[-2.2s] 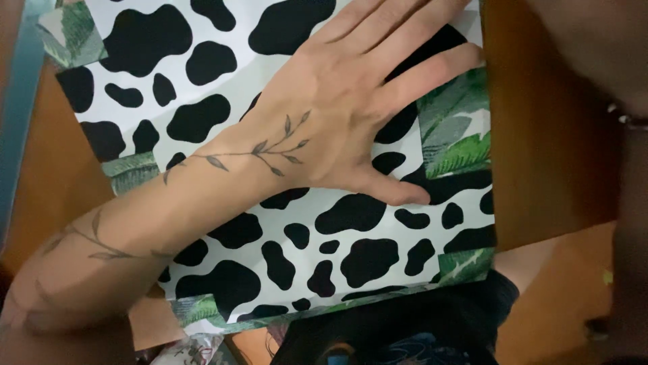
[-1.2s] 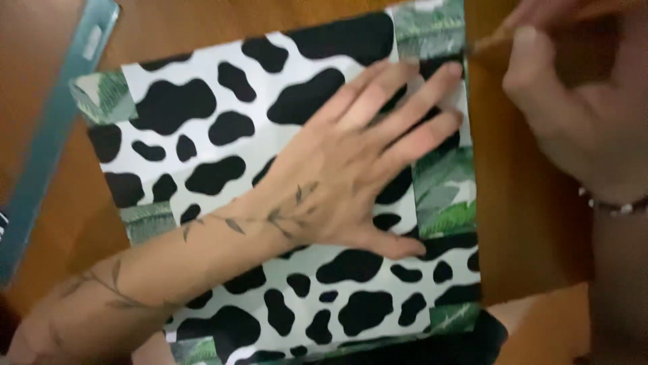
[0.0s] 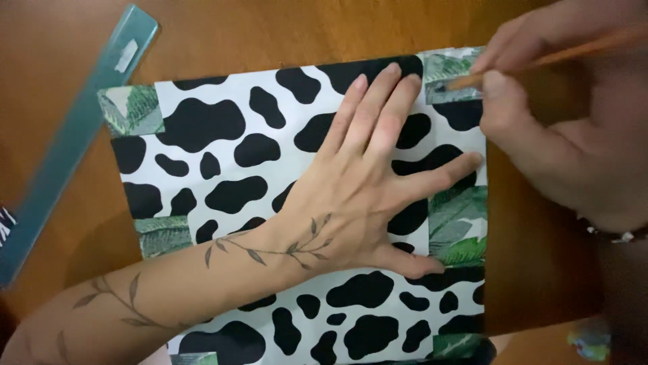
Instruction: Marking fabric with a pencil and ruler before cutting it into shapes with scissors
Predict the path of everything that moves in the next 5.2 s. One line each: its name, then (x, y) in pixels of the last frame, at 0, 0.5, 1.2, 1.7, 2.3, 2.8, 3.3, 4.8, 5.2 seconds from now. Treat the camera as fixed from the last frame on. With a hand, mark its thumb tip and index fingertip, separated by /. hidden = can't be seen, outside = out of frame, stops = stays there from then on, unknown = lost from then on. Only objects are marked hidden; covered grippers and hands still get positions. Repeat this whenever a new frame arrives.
cow-print fabric template: (309, 213) (309, 213) (309, 213) (309, 213) (324, 236) outside outside outside outside
square leaf-print fabric: (458, 225) (458, 225) (458, 225) (458, 225) (458, 225) (458, 225) (458, 225) (365, 310) (362, 348)
orange pencil with clear cap: (557, 57) (535, 55) (524, 42) (534, 37) (557, 33) (585, 27) (624, 19) (429, 278) (436, 301)
teal plastic ruler: (71, 147) (71, 147) (71, 147) (71, 147) (71, 147) (71, 147) (71, 147) (64, 68) (30, 179)
left hand: (437, 277)/(478, 153) (442, 276)/(480, 147) (440, 275)/(481, 145) (438, 277)/(477, 150) (433, 288)/(443, 222) (314, 358)/(218, 298) outside (16, 149)/(37, 152) outside/(9, 242)
right hand: (486, 66)/(496, 66) (467, 64)/(469, 59) (469, 45)/(469, 49) (525, 104)/(520, 62) (428, 127)/(459, 84) (448, 167)/(482, 105) (503, 57)/(528, 89) (424, 311)/(463, 304) (423, 337)/(428, 280)

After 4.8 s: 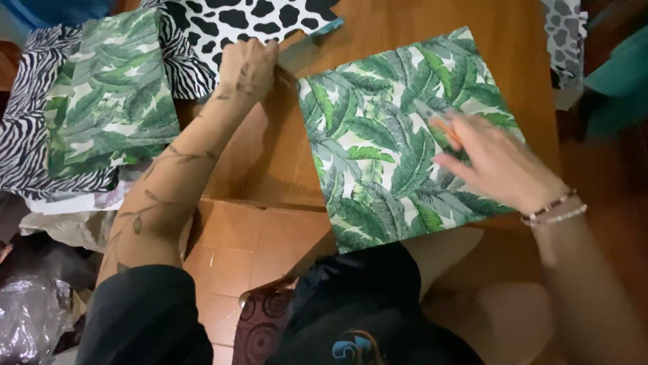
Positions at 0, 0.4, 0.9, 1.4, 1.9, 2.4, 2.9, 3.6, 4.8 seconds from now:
square leaf-print fabric: (405, 142) (400, 156) (374, 168) (375, 149) (345, 160) (334, 159) stops
orange pencil with clear cap: (443, 127) (445, 134) (495, 188) (467, 110) (474, 177) (481, 191) (527, 161) (519, 181) (518, 196)
teal plastic ruler: (289, 43) (294, 41) (379, 155) (382, 147) (370, 154) (404, 153) (410, 158) stops
left hand: (259, 58)/(262, 64) (283, 48)/(297, 39) (364, 155)/(380, 143) (397, 181)/(392, 147) (387, 174)/(369, 150) (421, 165)/(386, 107) (433, 165)/(392, 104) stops
right hand: (437, 159)/(461, 155) (435, 159)/(443, 127) (477, 218)/(501, 225) (457, 136)/(470, 134) (457, 194)/(478, 201) (461, 199)/(465, 181) (488, 165)/(510, 156) (479, 179)/(501, 175) (470, 180)/(488, 203)

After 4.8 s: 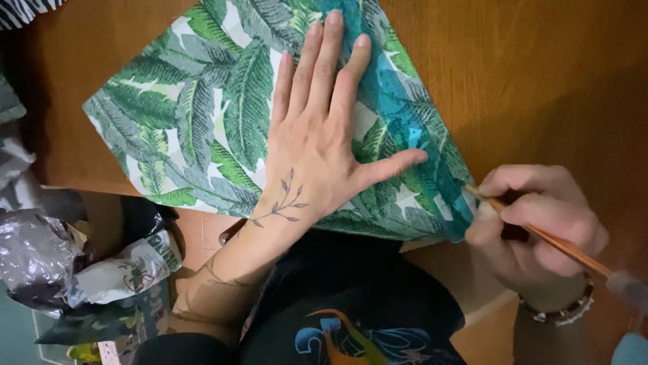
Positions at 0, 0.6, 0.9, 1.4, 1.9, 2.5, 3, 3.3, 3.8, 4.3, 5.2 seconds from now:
square leaf-print fabric: (278, 122) (278, 122) (278, 122) (278, 122) (278, 122) (302, 98) (311, 98) (320, 48) stops
orange pencil with clear cap: (557, 243) (504, 130) (522, 164) (549, 214) (461, 158) outside outside outside outside stops
teal plastic ruler: (400, 117) (405, 114) (410, 114) (412, 115) (405, 64) outside stops
left hand: (430, 156)/(364, 37) (431, 157)/(363, 39) (431, 160)/(361, 42) (429, 162)/(363, 48) (401, 150)/(352, 49) (385, 156)/(420, 79) outside outside outside outside unknown
right hand: (483, 196)/(504, 231) (435, 123)/(438, 109) unknown

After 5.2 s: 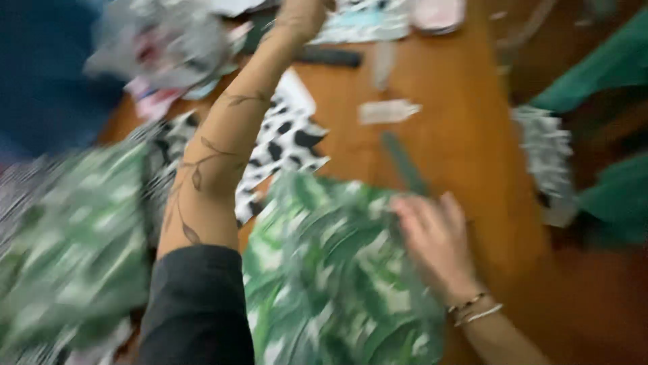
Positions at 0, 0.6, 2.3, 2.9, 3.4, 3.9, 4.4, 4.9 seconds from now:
leaf-print fabric with yellow edge: (10, 302) (10, 302) (78, 297) (41, 271) (87, 351) outside outside outside
metal scissors: (360, 152) (338, 349) outside outside outside outside (494, 354) (462, 294)
left hand: (348, 18)/(358, 10) outside/(279, 334) (116, 287)/(77, 252) (32, 252)/(12, 255) unknown
right hand: (403, 222)/(395, 205) (373, 358)/(379, 341) outside outside outside outside (410, 349)/outside (411, 297)/(433, 331)

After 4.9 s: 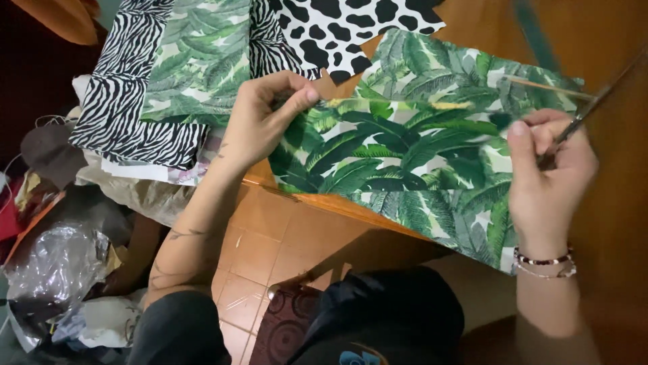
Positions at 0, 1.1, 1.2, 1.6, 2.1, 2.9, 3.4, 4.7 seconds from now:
leaf-print fabric with yellow edge: (390, 147) (443, 120) (447, 126) (441, 147) (442, 144) (449, 156) stops
orange pencil with clear cap: (547, 87) (547, 87) (547, 87) (547, 87) (547, 87) (544, 75) (540, 49) (535, 33)
metal scissors: (577, 124) (625, 181) (614, 178) (565, 171) (542, 167) (584, 56) (582, 40) (556, 44)
left hand: (317, 96)/(319, 99) (300, 108)/(309, 103) (321, 132)/(326, 125) (342, 162)/(341, 155) (350, 163)/(343, 148) (444, 182)/(486, 115) (430, 200)/(469, 117) (481, 151)/(507, 102)
right hand: (517, 128)/(534, 155) (538, 183)/(584, 211) (533, 188)/(575, 214) (541, 200)/(564, 222) (541, 200)/(564, 223) (578, 95)/(587, 97) (560, 77)/(576, 79) (554, 61)/(577, 72)

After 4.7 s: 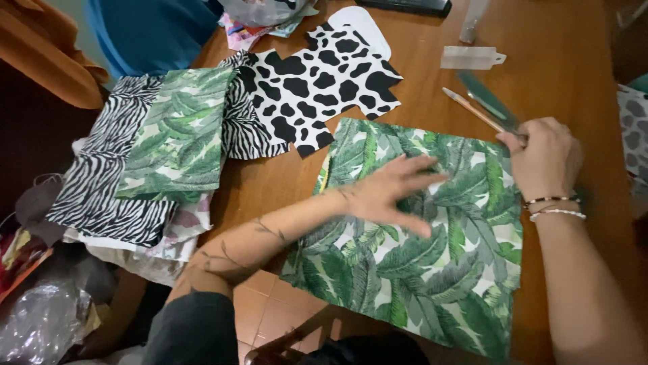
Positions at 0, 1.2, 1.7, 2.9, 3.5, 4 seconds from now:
cow-print fabric template: (319, 86) (301, 86) (287, 87) stops
metal scissors: (501, 120) (516, 110) (516, 113) (514, 121) (512, 119) (514, 115)
left hand: (425, 232)/(450, 181) (315, 64)/(307, 40) (373, 77)/(360, 56) (380, 69)/(361, 54) (366, 53)/(367, 53) unknown
right hand: (501, 134)/(524, 145) (521, 133)/(536, 144) (522, 136)/(536, 147) (517, 139)/(529, 150) (517, 138)/(529, 149) (521, 133)/(534, 148)

